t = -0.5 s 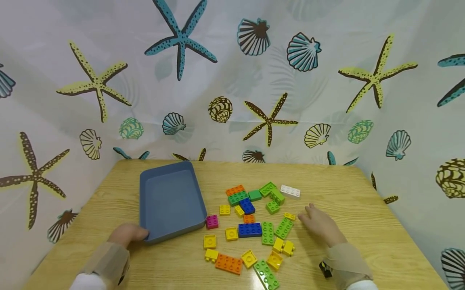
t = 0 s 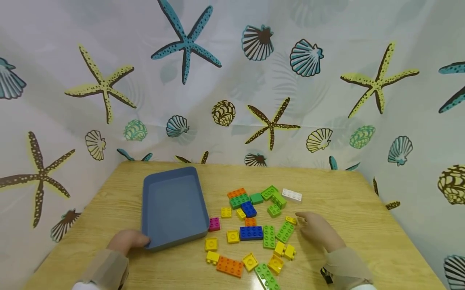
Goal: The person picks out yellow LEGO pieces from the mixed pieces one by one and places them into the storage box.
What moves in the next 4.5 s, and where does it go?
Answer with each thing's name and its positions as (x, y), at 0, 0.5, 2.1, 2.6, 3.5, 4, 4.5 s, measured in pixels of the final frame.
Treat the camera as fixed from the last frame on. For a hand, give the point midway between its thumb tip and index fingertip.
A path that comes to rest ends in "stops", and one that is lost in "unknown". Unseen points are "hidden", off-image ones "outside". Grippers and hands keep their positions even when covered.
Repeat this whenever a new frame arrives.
small flat yellow LEGO piece: (291, 220) (287, 219) (205, 204) (187, 208) (172, 214) (175, 217) (178, 215)
right hand: (298, 217) (283, 216) (206, 202) (188, 203) (172, 209) (175, 210) (193, 201)

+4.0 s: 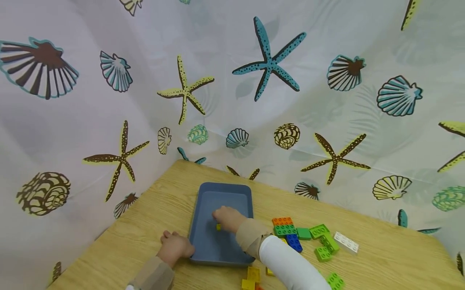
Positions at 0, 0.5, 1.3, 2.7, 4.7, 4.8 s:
narrow yellow LEGO brick: (286, 243) (286, 243) (286, 243) (283, 242) (231, 243) (234, 244)
right hand: (220, 219) (240, 216) (279, 221) (283, 241) (232, 238) (237, 234)

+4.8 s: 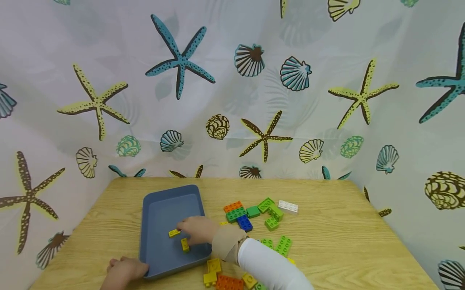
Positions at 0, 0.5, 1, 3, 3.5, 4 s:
flat square yellow LEGO piece: (225, 224) (225, 224) (225, 224) (201, 221) (182, 237) (173, 249)
right hand: (187, 234) (208, 222) (229, 219) (203, 219) (186, 234) (176, 246)

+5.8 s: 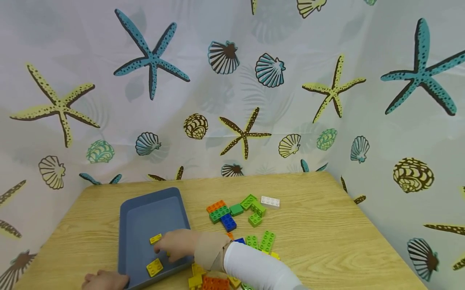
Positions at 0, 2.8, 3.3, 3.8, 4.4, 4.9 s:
chunky yellow LEGO brick: hidden (276, 251) (256, 233) (217, 230) (180, 248) (169, 260)
right hand: (168, 253) (272, 247) (252, 230) (216, 227) (181, 243) (168, 253)

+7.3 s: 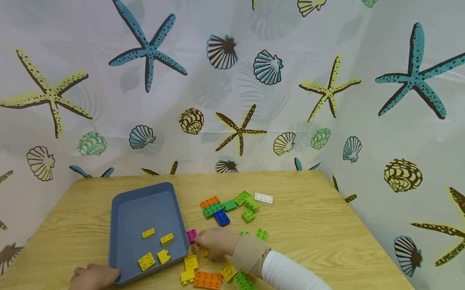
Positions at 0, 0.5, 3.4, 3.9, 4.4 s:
square yellow LEGO brick: (206, 251) (197, 235) (178, 252) stops
right hand: (206, 248) (197, 230) (233, 222) (251, 249) (252, 270)

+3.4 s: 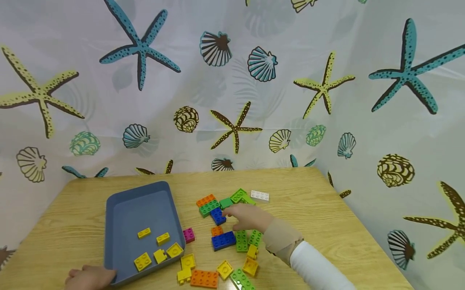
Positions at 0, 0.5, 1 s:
right hand: (229, 220) (247, 246) (249, 267)

